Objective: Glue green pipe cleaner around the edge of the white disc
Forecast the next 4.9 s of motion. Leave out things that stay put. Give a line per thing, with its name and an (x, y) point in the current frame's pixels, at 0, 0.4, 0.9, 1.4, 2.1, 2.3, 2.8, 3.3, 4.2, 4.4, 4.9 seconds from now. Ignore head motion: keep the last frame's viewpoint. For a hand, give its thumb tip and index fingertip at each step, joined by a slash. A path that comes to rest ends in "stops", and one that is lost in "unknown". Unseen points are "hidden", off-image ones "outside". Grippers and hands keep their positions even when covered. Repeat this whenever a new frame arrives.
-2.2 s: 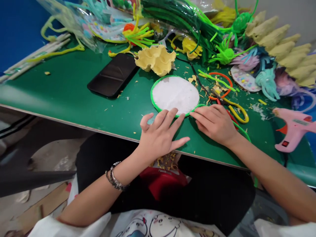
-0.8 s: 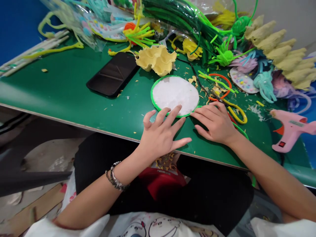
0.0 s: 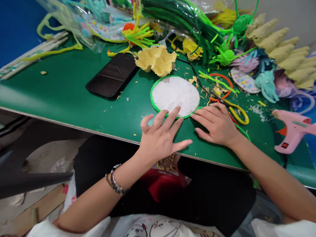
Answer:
white disc: (175, 96) (176, 97) (176, 97) (176, 97) (171, 113) stops
green pipe cleaner: (188, 117) (192, 114) (191, 113) (193, 110) (187, 132) (186, 133) (188, 135) (188, 134) (190, 132) stops
left hand: (193, 140)/(182, 120) (188, 140)/(185, 129) (142, 71)/(151, 74) (200, 94)/(186, 88) (185, 118)/(188, 106) (188, 122)/(187, 108) (186, 131)/(186, 108) (187, 139)/(187, 109) (188, 133)/(187, 111) (188, 131)/(187, 113) (188, 131)/(186, 110)
right hand: (193, 127)/(191, 116) (209, 114)/(210, 119) (211, 108)/(211, 111) (207, 114)/(203, 109) (199, 134)/(197, 135) (195, 132)/(195, 135) (191, 131)/(193, 133) (198, 131)/(196, 130) (195, 129)/(197, 132) (196, 128)/(196, 131) (199, 126)/(200, 126)

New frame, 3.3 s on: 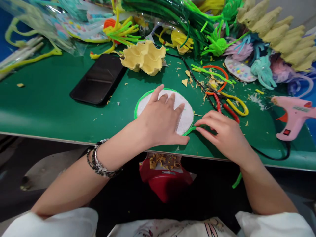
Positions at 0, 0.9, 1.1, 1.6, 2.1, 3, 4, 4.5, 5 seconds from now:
green pipe cleaner: (188, 132) (189, 129) (190, 129) (190, 128) (190, 128) (191, 127) (187, 135) (184, 134) (184, 134)
pink hot glue gun: (295, 113) (295, 113) (295, 113) (295, 113) (295, 113) (295, 113) (295, 113) (295, 113) (266, 119)
left hand: (186, 138)/(183, 106) (187, 131)/(183, 108) (187, 130)/(184, 111) (187, 130)/(182, 107) (186, 131)/(183, 109) (186, 130)/(182, 108) (182, 131)/(182, 109) (181, 133)/(181, 107) (180, 129)/(182, 108)
right hand: (197, 128)/(195, 128) (194, 127)/(196, 130) (195, 126)/(195, 129) (198, 123)/(199, 123) (195, 120)/(196, 122) (196, 118)/(196, 119) (199, 154)/(201, 157) (276, 125)/(297, 125) unknown

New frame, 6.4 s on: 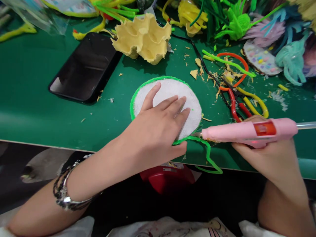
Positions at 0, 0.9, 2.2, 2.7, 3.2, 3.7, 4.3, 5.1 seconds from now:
pink hot glue gun: (254, 132) (255, 130) (262, 125) (262, 124) (265, 123) (267, 120) (263, 112) (260, 102)
left hand: (184, 137)/(188, 113) (185, 140)/(188, 112) (185, 140)/(188, 112) (185, 139)/(187, 113) (185, 139)/(187, 113) (188, 141)/(187, 113) stops
right hand: (230, 136)/(240, 136) (239, 133)/(242, 132) (249, 132)/(262, 143) (241, 129)/(252, 138) (249, 132)/(255, 141) (250, 130)/(256, 138) (243, 122)/(248, 127) (244, 115)/(244, 118)

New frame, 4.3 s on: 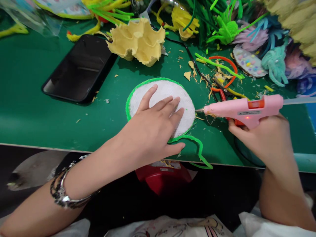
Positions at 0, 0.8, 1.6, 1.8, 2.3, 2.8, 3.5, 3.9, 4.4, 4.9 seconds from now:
pink hot glue gun: (246, 110) (242, 101) (237, 92) (235, 89) (230, 87) (226, 82) (218, 78) (216, 78) (241, 77) (308, 117)
left hand: (182, 141)/(181, 112) (182, 142)/(182, 111) (183, 141)/(182, 112) (182, 143)/(181, 112) (183, 143)/(182, 113) (183, 145)/(183, 113) (187, 146)/(183, 112) (188, 150)/(183, 112) (187, 147)/(182, 113) (183, 145)/(181, 112)
right hand: (233, 120)/(238, 125) (234, 114)/(234, 116) (232, 110)/(240, 113) (232, 108)/(239, 110) (227, 103)/(222, 98) (221, 98)/(226, 100) (217, 94)/(218, 95) (218, 93)/(210, 92) (229, 94)/(228, 90) (293, 121)/(291, 115)

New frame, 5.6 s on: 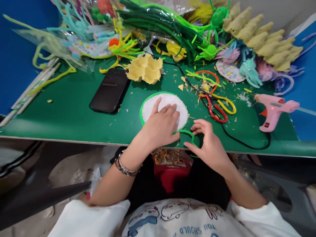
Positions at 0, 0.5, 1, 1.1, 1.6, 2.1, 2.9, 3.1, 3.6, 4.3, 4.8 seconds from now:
green pipe cleaner: (183, 131) (183, 131) (184, 129) (184, 129) (184, 128) (185, 126) (187, 125) (187, 124) (188, 124) (189, 121) (189, 119)
right hand: (186, 141)/(193, 123) (195, 129)/(194, 128) (190, 123)/(194, 125) (190, 122)/(195, 126) (188, 122)/(199, 127) (192, 118)/(192, 120) (190, 114)/(192, 114) (192, 111)/(191, 112) (189, 109)/(189, 108) (187, 105)/(188, 105) (188, 102)/(187, 103)

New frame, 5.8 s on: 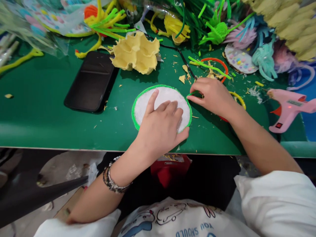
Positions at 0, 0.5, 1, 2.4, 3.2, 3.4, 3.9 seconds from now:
right hand: (187, 97)/(189, 96) (187, 97)/(188, 95) (188, 97)/(188, 93) (184, 91)/(184, 91) (183, 88)/(183, 88) (181, 87)/(182, 86) (178, 87)/(181, 87)

